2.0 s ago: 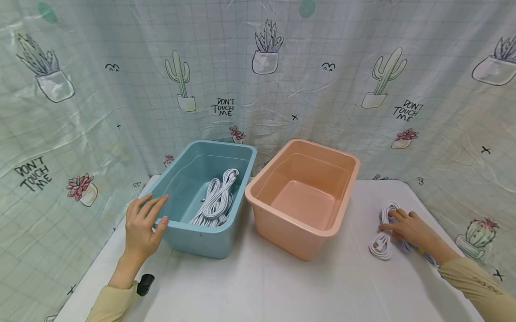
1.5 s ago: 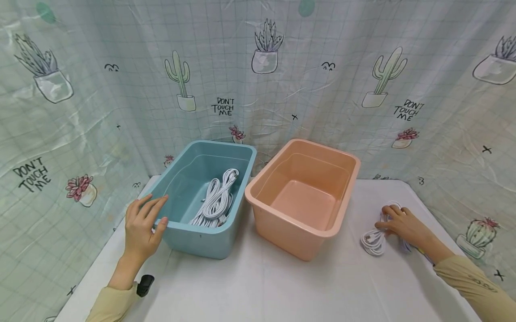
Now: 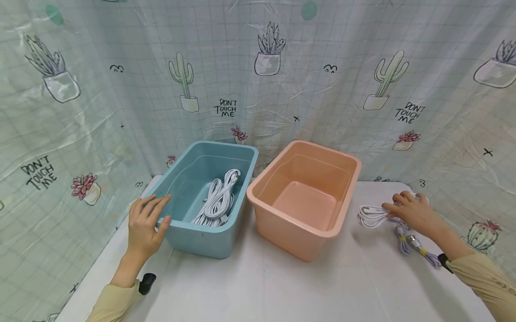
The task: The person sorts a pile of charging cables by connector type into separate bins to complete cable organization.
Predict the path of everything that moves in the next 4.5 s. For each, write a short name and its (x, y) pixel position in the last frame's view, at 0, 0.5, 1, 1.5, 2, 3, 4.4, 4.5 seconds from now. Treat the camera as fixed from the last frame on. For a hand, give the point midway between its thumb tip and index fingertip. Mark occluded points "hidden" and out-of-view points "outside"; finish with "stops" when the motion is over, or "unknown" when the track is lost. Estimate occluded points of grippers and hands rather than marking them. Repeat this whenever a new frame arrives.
coiled white cable bundle: (388, 211) (390, 197) (387, 175) (369, 165) (345, 164) (285, 164) (221, 165) (218, 164)
right hand: (385, 214) (391, 200) (387, 179) (369, 168) (342, 165) (285, 169) (219, 167) (217, 166)

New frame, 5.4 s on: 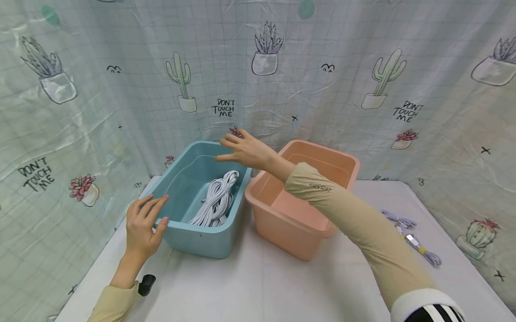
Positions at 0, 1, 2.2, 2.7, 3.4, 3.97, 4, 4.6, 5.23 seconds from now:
right hand: (224, 157) (275, 163) (346, 187) (374, 192) (399, 213) (397, 223) (397, 223) (393, 228) (396, 229)

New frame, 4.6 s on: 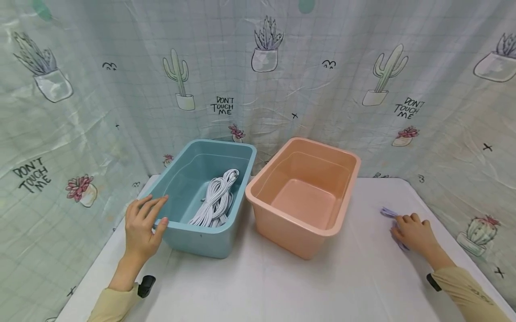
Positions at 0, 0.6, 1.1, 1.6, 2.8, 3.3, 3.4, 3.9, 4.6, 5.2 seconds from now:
small purple cable bundle: (400, 236) (400, 238) (403, 235) (403, 227) (386, 201) (374, 185) (371, 183) (353, 172) (326, 170) (317, 164)
right hand: (395, 227) (398, 227) (400, 224) (399, 216) (381, 187) (371, 173) (369, 170) (350, 161) (318, 157) (312, 153)

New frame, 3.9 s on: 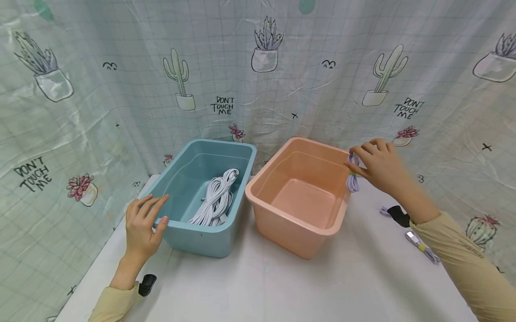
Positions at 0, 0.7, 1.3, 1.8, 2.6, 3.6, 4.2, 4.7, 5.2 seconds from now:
small purple cable bundle: (353, 172) (326, 169) (318, 164) (310, 161) (288, 193) stops
right hand: (350, 160) (318, 157) (312, 152) (308, 151) (305, 154) (328, 168) (357, 181) (377, 194) (398, 203)

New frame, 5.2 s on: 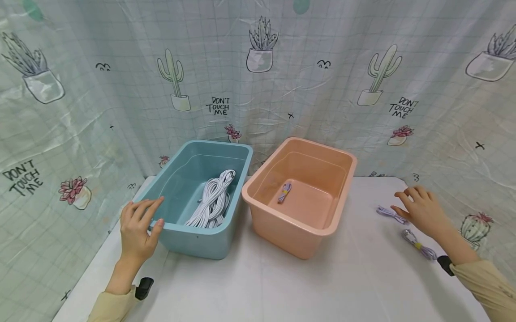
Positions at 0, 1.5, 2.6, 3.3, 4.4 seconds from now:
small purple cable bundle: (393, 215) (393, 215) (397, 210) (394, 189) (347, 165)
right hand: (394, 202) (386, 215) (393, 210) (388, 189) (346, 166)

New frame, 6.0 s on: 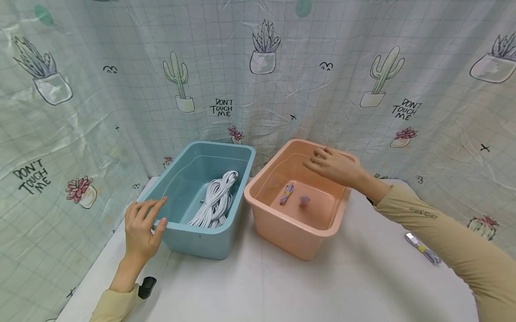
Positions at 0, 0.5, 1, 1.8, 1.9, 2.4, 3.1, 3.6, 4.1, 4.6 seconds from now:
small purple cable bundle: (422, 249) (422, 249) (422, 249) (422, 249) (422, 249) (422, 249) (422, 249) (420, 245) (418, 243) (411, 229)
right hand: (311, 164) (321, 166) (340, 176) (378, 196) (388, 202) (409, 221) (412, 236) (414, 242) (416, 242) (408, 229)

